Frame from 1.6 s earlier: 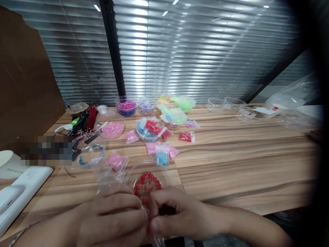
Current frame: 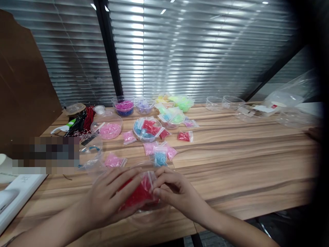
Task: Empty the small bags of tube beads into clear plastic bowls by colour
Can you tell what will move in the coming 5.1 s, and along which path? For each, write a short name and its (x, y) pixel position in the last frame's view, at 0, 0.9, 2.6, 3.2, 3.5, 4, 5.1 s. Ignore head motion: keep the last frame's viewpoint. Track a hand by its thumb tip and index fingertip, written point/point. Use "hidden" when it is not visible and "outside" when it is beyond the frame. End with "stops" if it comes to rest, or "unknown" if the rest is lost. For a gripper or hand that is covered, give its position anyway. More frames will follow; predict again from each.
small zip bag of red beads: (140, 191) (136, 195) (110, 184) (106, 188) (106, 188) (106, 188) hidden
small zip bag of red beads: (184, 137) (184, 137) (185, 136) (135, 214) (141, 224) (152, 240) (141, 193)
left hand: (136, 200)/(142, 180) (130, 219)/(131, 182) (102, 179)/(105, 168) (136, 222)/(151, 207) (138, 232)/(158, 220) (143, 238)/(154, 241) (146, 208)/(147, 182)
right hand: (153, 195)/(153, 196) (152, 187)/(150, 200) (190, 137)/(189, 132) (155, 225)/(151, 222) (152, 240)/(166, 217) (155, 228)/(164, 220) (148, 226)/(149, 174)

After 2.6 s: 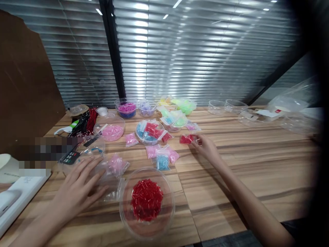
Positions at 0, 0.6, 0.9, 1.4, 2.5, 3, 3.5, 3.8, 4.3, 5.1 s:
small zip bag of red beads: (187, 139) (141, 222) (147, 232) outside (147, 200) (152, 202) (151, 197) (143, 193) stops
left hand: (103, 182)/(107, 170) (139, 229)/(154, 213) (141, 239)/(161, 227) (147, 246)/outside (150, 214)/(152, 187) (147, 218)/(152, 186) (155, 219)/(161, 178) (145, 213)/(148, 171) (139, 202)/(144, 166) (135, 190)/(145, 192)
right hand: (192, 141)/(191, 135) (159, 232)/(155, 229) outside/(170, 224) (159, 235)/(168, 227) (152, 233)/(153, 178) (166, 209)/(154, 187) (160, 210)/(156, 177) (168, 197)/(164, 169) (177, 181)/(170, 168) (156, 194)/(146, 175)

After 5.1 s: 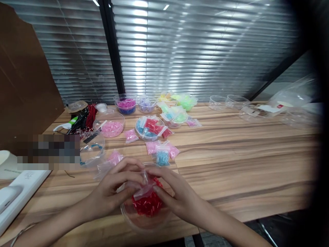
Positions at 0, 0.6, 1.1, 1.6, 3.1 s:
small zip bag of red beads: (143, 187) (112, 169) (113, 187) (108, 191) hidden
small zip bag of pink beads: (131, 136) (131, 136) (131, 136) (131, 136) (133, 143)
left hand: (135, 185)/(146, 187) (101, 166)/(106, 161) (108, 180)/(121, 174) (105, 183)/(112, 184) (131, 148)/(140, 137)
right hand: (157, 189)/(146, 171) (169, 154)/(160, 148) unknown

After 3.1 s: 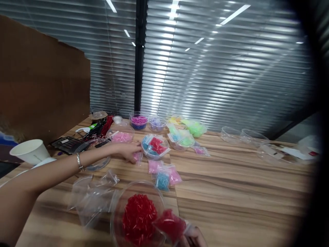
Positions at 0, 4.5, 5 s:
small zip bag of red beads: hidden (136, 237) (133, 217)

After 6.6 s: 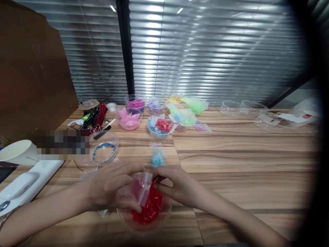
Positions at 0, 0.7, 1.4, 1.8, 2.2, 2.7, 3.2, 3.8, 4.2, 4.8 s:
small zip bag of red beads: (139, 189) (142, 188) (128, 172) (119, 171) (111, 170) hidden hidden hidden hidden hidden
small zip bag of red beads: (162, 123) (162, 123) (162, 123) (162, 123) (160, 123) (137, 171) (149, 192) (148, 200) (148, 204) (141, 187)
left hand: (137, 205)/(140, 186) (136, 175)/(135, 165) (109, 172)/(115, 167) unknown
right hand: (157, 182)/(148, 178) (158, 184)/(153, 184) (172, 165)/(161, 160) (168, 130)/(166, 118) (164, 127)/(163, 119) (160, 181)/(149, 167) (133, 239)/(145, 205) (143, 234)/(153, 243) (154, 226)/(160, 243) (159, 189)/(153, 191)

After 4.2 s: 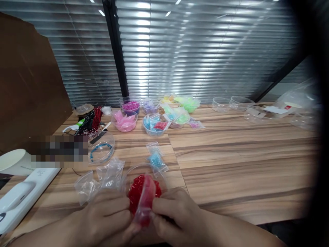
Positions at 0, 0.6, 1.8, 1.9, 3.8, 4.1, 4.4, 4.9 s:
small zip bag of red beads: (146, 198) (138, 185) (140, 175) (140, 175) (101, 169) (108, 175) stops
small zip bag of red beads: (161, 126) (161, 126) (161, 126) (161, 126) (161, 126) (160, 125) (153, 139) (148, 209)
left hand: (136, 229)/(127, 226) (130, 185)/(142, 177) (130, 180)/(135, 160) (130, 181)/(134, 162) (99, 175)/(97, 159) (98, 177)/(100, 158) (100, 178)/(109, 165) (134, 207)/(149, 221)
right hand: (153, 219)/(159, 234) (157, 185)/(151, 187) (152, 181)/(153, 185) (153, 180)/(154, 185) (176, 129)/(166, 121) (173, 124)/(169, 123) (161, 145)/(165, 150) (148, 206)/(162, 210)

